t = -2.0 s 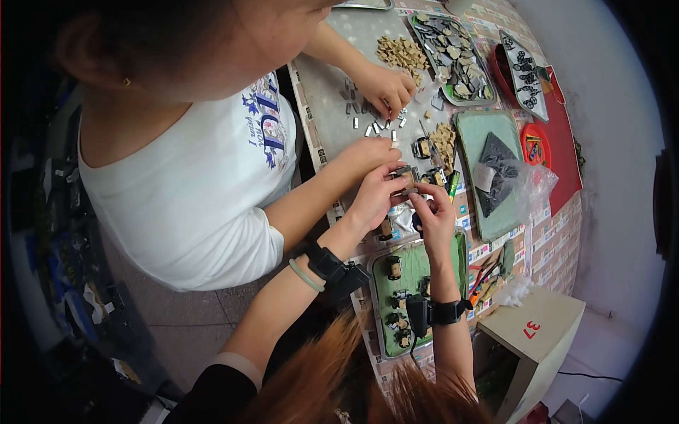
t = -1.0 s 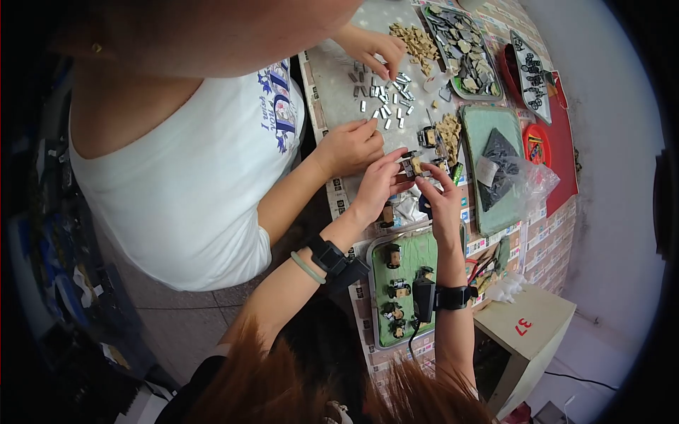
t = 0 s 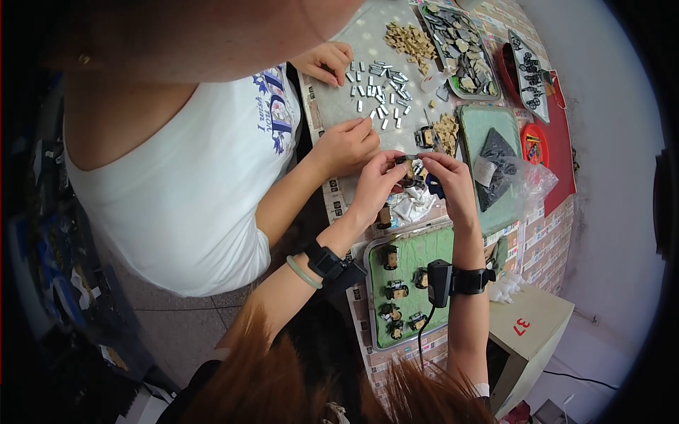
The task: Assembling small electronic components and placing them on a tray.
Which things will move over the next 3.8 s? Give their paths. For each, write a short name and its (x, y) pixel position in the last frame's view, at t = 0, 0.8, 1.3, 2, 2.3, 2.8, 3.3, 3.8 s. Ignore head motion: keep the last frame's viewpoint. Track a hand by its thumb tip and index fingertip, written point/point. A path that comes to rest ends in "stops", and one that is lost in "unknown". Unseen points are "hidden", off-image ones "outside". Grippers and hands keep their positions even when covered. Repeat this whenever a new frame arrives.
miniature wheelchair with tan seat: (408, 169) (405, 170) (397, 165) (403, 173) (407, 174) (417, 175) (416, 176) (422, 174)
left hand: (405, 166)/(405, 157) (407, 171)/(409, 160) (404, 168)/(405, 157) (409, 173)/(411, 162) (416, 183)/(412, 163) (422, 188)/(415, 154) (417, 186)/(412, 151) (421, 185)/(420, 150)
right hand: (426, 160)/(420, 157) (423, 162)/(418, 163) (433, 170)/(425, 161) (447, 165)/(436, 164) stops

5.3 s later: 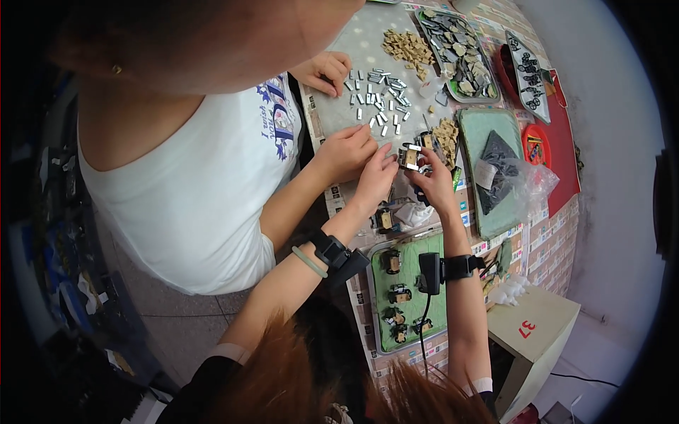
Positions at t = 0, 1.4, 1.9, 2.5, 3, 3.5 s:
blue toy figure body: (420, 193) hidden (458, 352) (458, 352) hidden hidden
miniature wheelchair with tan seat: (410, 157) (443, 165) hidden hidden hidden hidden
green-lined metal tray: (419, 289) (419, 289) (424, 289) (398, 345) (243, 359) (111, 290)
miniature wheelchair with gray chassis: hidden (434, 322) (434, 322) (421, 371) (280, 377) (107, 301)
left hand: (397, 162)/(392, 147) (383, 271)/(388, 269) (354, 297)/(360, 292) (292, 324)/(298, 319) (161, 358)/(164, 355) (113, 358)/(113, 354)
right hand: (410, 173)/(419, 150) (486, 351)/(483, 347) (426, 343)/(429, 335) (416, 385)/(418, 375) (286, 395)/(283, 387) (114, 330)/(113, 321)

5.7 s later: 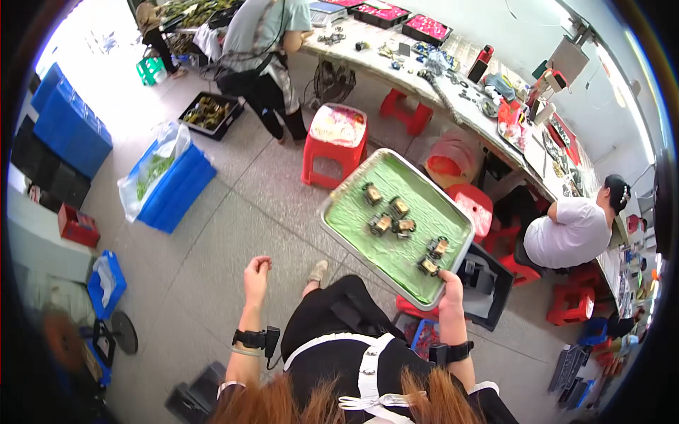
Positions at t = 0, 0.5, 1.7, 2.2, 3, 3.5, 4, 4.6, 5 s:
green-lined metal tray: (398, 226) (434, 109) (402, 22) (379, 21) (370, 24) (369, 21) (365, 25) stops
miniature wheelchair with gray chassis: (438, 247) (462, 125) (421, 25) (394, 24) (367, 26) (367, 18) stops
left hand: (262, 258)/(266, 255) (311, 242)/(308, 243) (338, 52)/(338, 52) (338, 32)/(338, 28) (342, 34)/(343, 32) (339, 33)/(341, 32) (343, 30)/(344, 27) (337, 36)/(338, 35) (339, 35)/(340, 32)
right hand: (439, 271)/(434, 262) (465, 146)/(459, 143) (428, 33)/(423, 35) (398, 29)/(399, 31) (382, 32)/(383, 33) (378, 29)/(379, 30) (382, 15)/(382, 13) (381, 34)/(379, 34) (377, 23)/(377, 23)

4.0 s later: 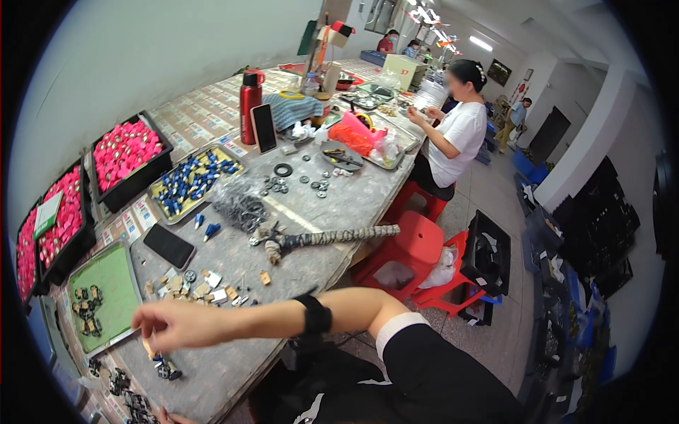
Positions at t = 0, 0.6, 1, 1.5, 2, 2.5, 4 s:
miniature wheelchair with gray chassis: (95, 296) (95, 296) (95, 296) (111, 312) (149, 386) (222, 403) (240, 411)
tan miniature seat: hidden (106, 321) (106, 321) (107, 315) (138, 398) (217, 415) (231, 418)
left hand: (169, 416)/(160, 411) outside outside outside outside (233, 412)/(225, 399) (239, 413)/(242, 398)
right hand: (158, 349)/(139, 331) (301, 398)/(283, 398) (178, 357)/(168, 348) (118, 322)/(100, 300) (176, 401)/(126, 368) (249, 409)/(201, 390) (259, 419)/(224, 399)

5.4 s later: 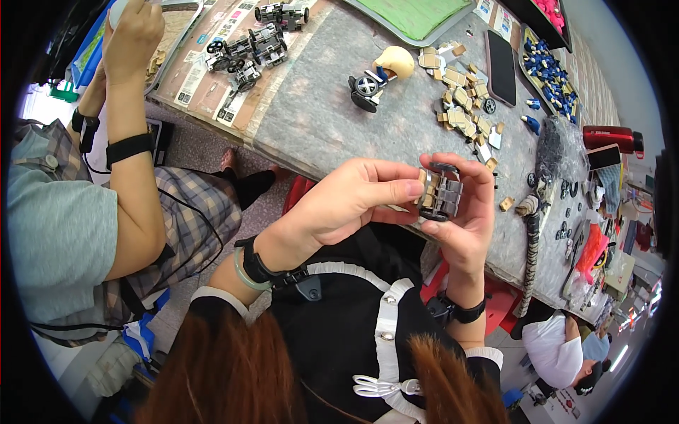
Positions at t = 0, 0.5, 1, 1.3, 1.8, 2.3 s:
miniature wheelchair with gray chassis: (441, 193) (468, 184) (456, 186) (454, 183) (433, 176) (411, 168)
tan miniature seat: (428, 191) (417, 181) (414, 179) (412, 173) (391, 157) (358, 143)
left hand: (415, 180)/(428, 184) (397, 169)/(419, 175) (391, 167)/(417, 170) (390, 163)/(418, 165) (368, 155)/(390, 149) (333, 143)/(357, 138)
right hand: (418, 229)/(459, 162) (445, 218)/(488, 152) (448, 218)/(475, 154) (457, 214)/(468, 151) (462, 193)/(426, 143) (447, 169)/(400, 144)

